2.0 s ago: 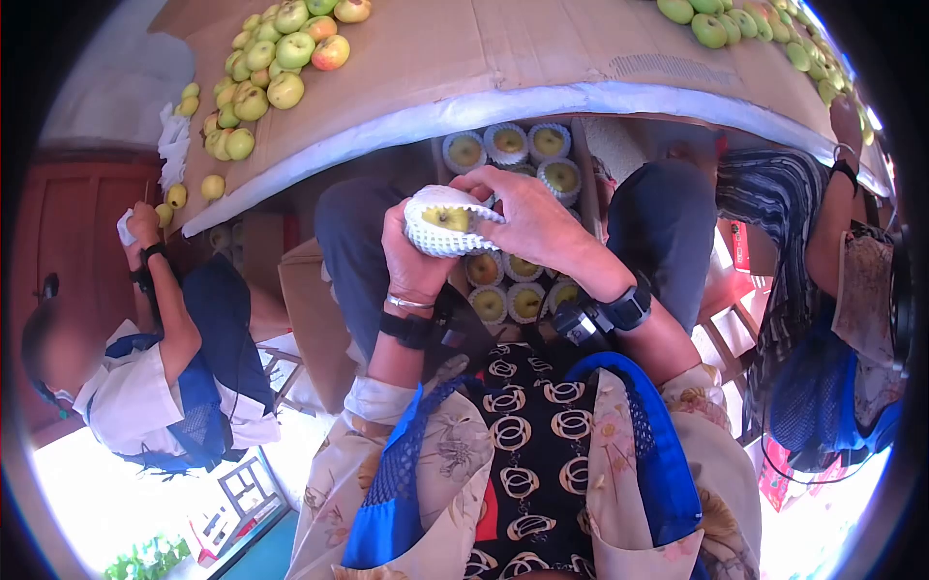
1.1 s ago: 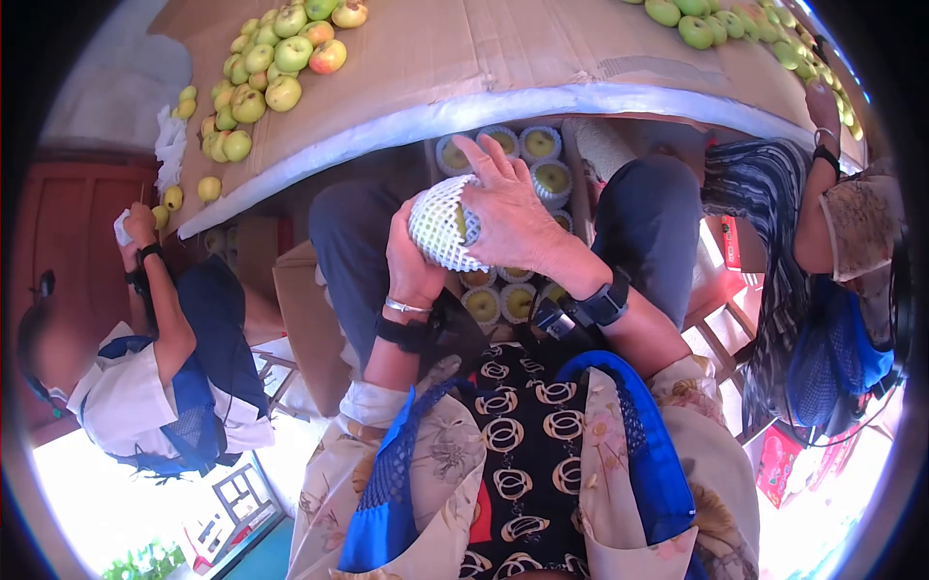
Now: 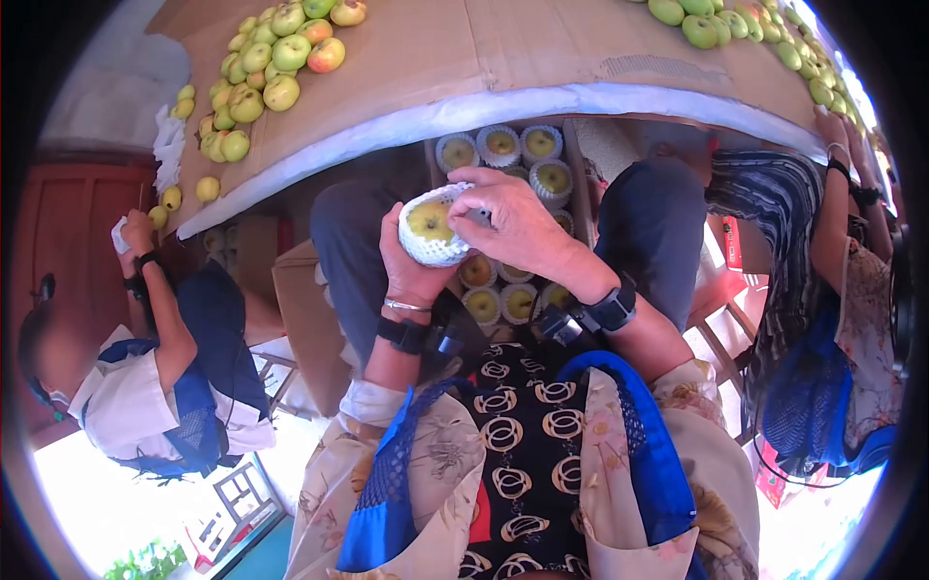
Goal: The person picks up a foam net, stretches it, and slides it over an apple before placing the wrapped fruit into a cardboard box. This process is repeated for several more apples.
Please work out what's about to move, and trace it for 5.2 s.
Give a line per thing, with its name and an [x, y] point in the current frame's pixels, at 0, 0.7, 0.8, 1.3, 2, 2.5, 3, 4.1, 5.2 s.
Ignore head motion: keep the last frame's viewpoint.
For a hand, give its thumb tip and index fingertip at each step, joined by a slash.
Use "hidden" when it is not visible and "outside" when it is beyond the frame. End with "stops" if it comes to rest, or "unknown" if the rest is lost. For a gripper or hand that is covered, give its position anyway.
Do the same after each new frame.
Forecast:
yellow apple in white foam net: [436, 226] [446, 220] [450, 219] [446, 221] [443, 230] [408, 222] [427, 227] [445, 213] [445, 224]
left hand: [397, 203]/[441, 184] [400, 196]/[437, 182] [406, 198]/[439, 184] [410, 210]/[429, 194] [408, 209]/[439, 189] [369, 208]/[409, 186] [392, 207]/[421, 195] [397, 210]/[434, 179] [397, 190]/[448, 179]
right hand: [459, 222]/[459, 212] [466, 215]/[460, 195] [459, 219]/[451, 189] [437, 239]/[438, 188] [454, 234]/[454, 193] [452, 218]/[447, 185] [453, 241]/[450, 222] [427, 269]/[461, 143] [436, 257]/[436, 161]

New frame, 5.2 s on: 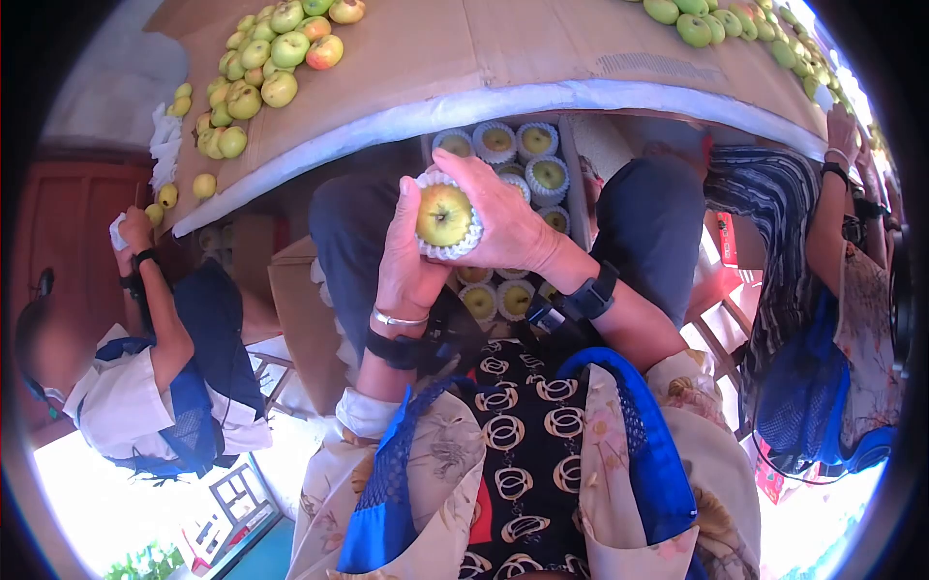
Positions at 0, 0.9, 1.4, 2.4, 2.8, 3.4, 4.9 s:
yellow apple in white foam net: [444, 216] [440, 212] [436, 216] [436, 226] [408, 239] [441, 312] [532, 250]
left hand: [397, 182]/[447, 173] [387, 192]/[429, 172] [385, 203]/[423, 180] [398, 201]/[423, 185] [377, 220]/[407, 208] [425, 272]/[446, 273] [513, 225]/[512, 209]
right hand: [436, 248]/[436, 153] [463, 172]/[435, 172] [456, 181]/[432, 179] [439, 214]/[425, 186] [414, 228]/[407, 204] [442, 314]/[444, 276] [531, 238]/[533, 239]

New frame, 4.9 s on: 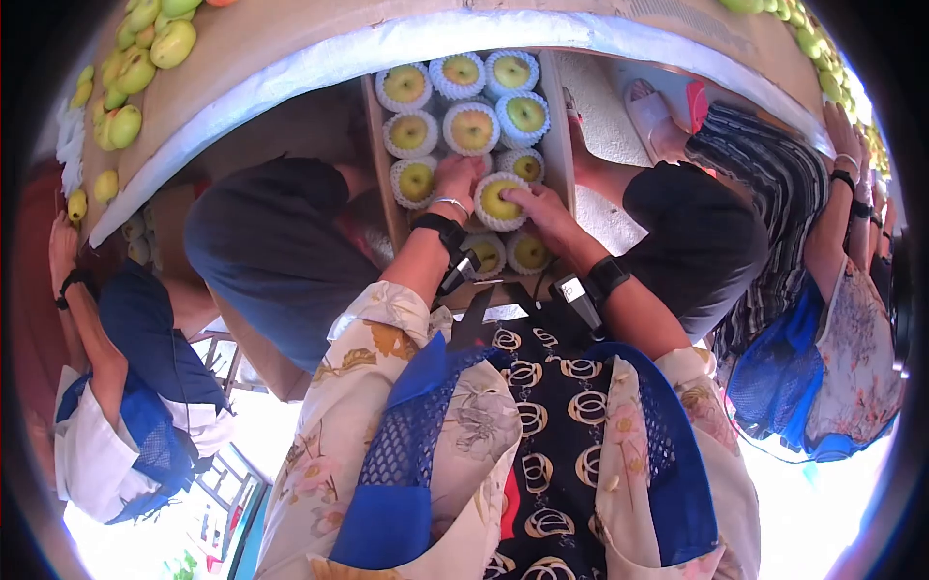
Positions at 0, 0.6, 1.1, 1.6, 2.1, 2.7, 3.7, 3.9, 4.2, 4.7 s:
yellow apple in white foam net: [501, 200] [481, 176] [478, 161] [473, 164] [470, 164] [471, 169] [473, 177] stops
left hand: [479, 172]/[477, 152] [459, 153]/[470, 145] [476, 169]/[457, 149] [435, 210]/[440, 214] [424, 183]/[424, 192] [428, 176]/[430, 189] [276, 291]/[252, 276] [363, 304]/[348, 293] [375, 285]/[362, 276] [337, 271]/[330, 259]
right hand: [506, 195]/[505, 191] [483, 176]/[487, 165] [481, 164]/[488, 154] [475, 161]/[482, 153] [474, 159]/[481, 151] [480, 164]/[490, 159] [587, 119]/[554, 97] [537, 141]/[511, 126] [486, 152]/[473, 142] [476, 142]/[461, 134]

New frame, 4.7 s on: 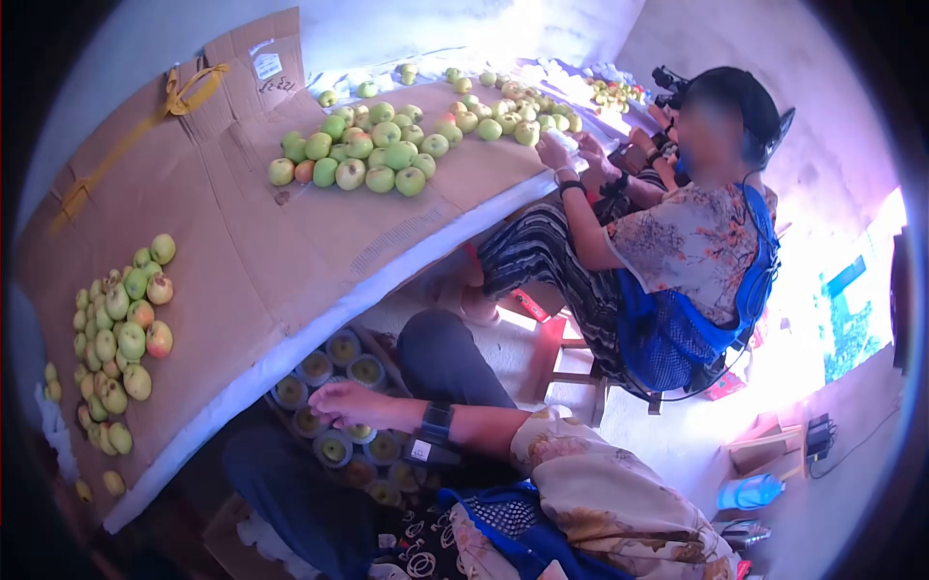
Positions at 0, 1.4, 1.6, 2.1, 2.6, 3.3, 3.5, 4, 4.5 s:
white foam net sleeve: hidden [320, 415] [316, 412] [301, 416] [305, 417] [301, 419] [306, 417] [310, 413] [292, 421]
left hand: [317, 530]/[309, 526] [302, 425]/[296, 410] [300, 425]/[298, 410] [294, 429]/[290, 418] [298, 429]/[296, 418] [311, 431]/[296, 418] [300, 434]/[289, 420] [298, 437]/[296, 435] [286, 436]/[282, 433]
right hand: [321, 403]/[315, 403] [327, 410]/[306, 396] [321, 407]/[302, 373] [316, 411]/[309, 407] [318, 399]/[309, 404] [308, 417]/[305, 419] [309, 394]/[303, 400] [314, 382]/[310, 369] [309, 422]/[309, 407]

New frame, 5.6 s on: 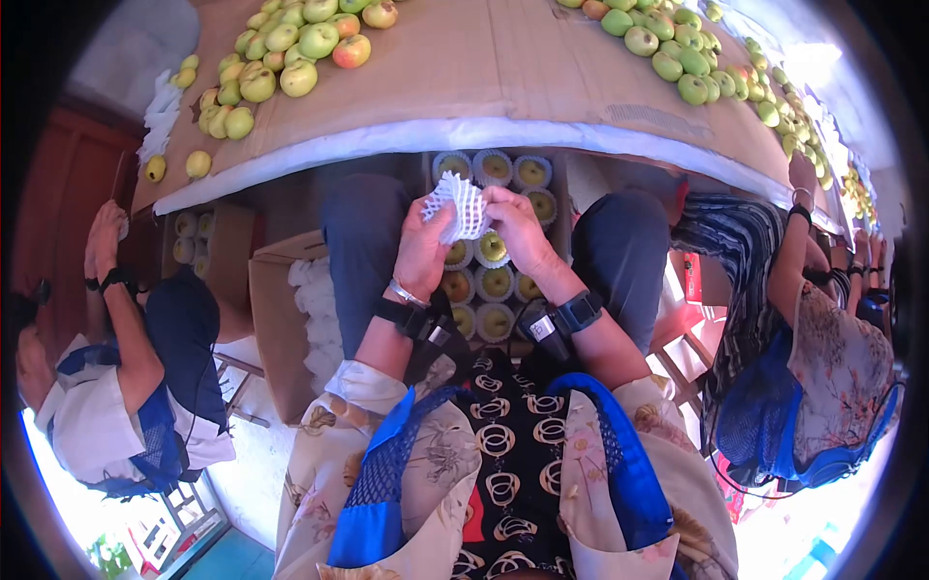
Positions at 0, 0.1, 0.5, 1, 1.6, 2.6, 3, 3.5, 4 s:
white foam net sleeve: [457, 209] [453, 217] [456, 219] [464, 206] [468, 219] [491, 207] [476, 206] [444, 217] [337, 182]
left hand: [441, 204]/[444, 192] [450, 206]/[450, 192] [455, 211]/[439, 212] [442, 198]/[426, 204] [441, 205]/[442, 197] [421, 200]/[426, 191] [460, 217]/[456, 204] [438, 212]/[431, 198] [320, 183]/[308, 169]
right hand: [486, 208]/[475, 212] [485, 220]/[475, 222] [488, 205]/[481, 187] [499, 191]/[490, 191] [490, 194]/[480, 190] [495, 209]/[494, 192] [490, 204]/[493, 180] [468, 184]/[478, 174] [311, 67]/[320, 29]

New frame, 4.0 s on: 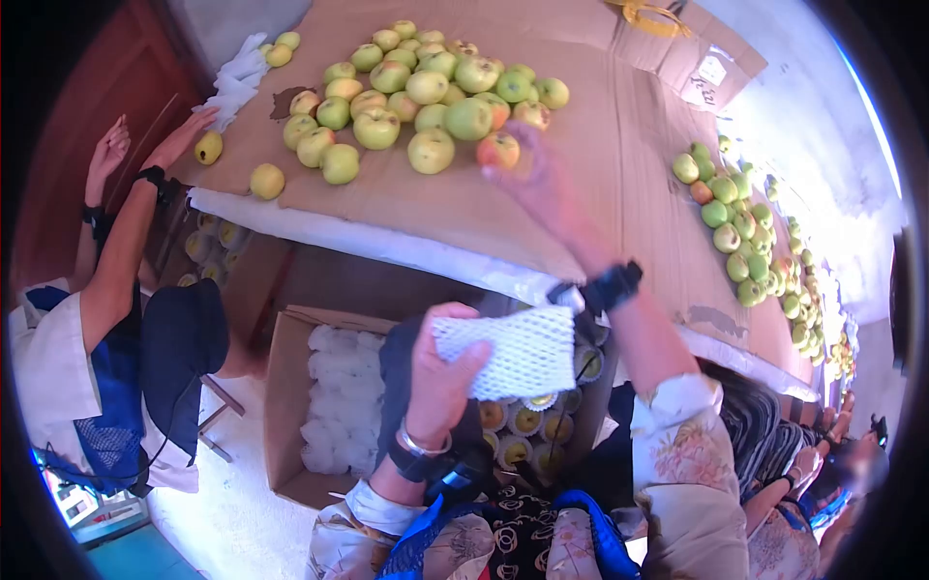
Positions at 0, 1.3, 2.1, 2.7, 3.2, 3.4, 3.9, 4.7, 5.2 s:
white foam net sleeve: [505, 352] [592, 374] [598, 371] [572, 370] [593, 373] [608, 370] [610, 355] [583, 364] [576, 370]
large green apple: [467, 119] [660, 394] [615, 389] [603, 399] [605, 383] [613, 384] [594, 373] [563, 373] [563, 375]
left hand: [486, 345]/[467, 314] [580, 364]/[585, 344] [590, 381]/[595, 367] [574, 377]/[579, 369] [587, 385]/[587, 378] [596, 400]/[594, 387] [595, 391]/[582, 362] [566, 387]/[554, 352] [576, 391]/[561, 356]
right hand: [487, 172]/[510, 129] [701, 405]/[663, 373] [635, 408]/[623, 377] [626, 415]/[611, 384] [589, 410]/[631, 369] [594, 402]/[649, 366] [594, 393]/[632, 366] [590, 403]/[593, 398] [566, 406]/[589, 370]

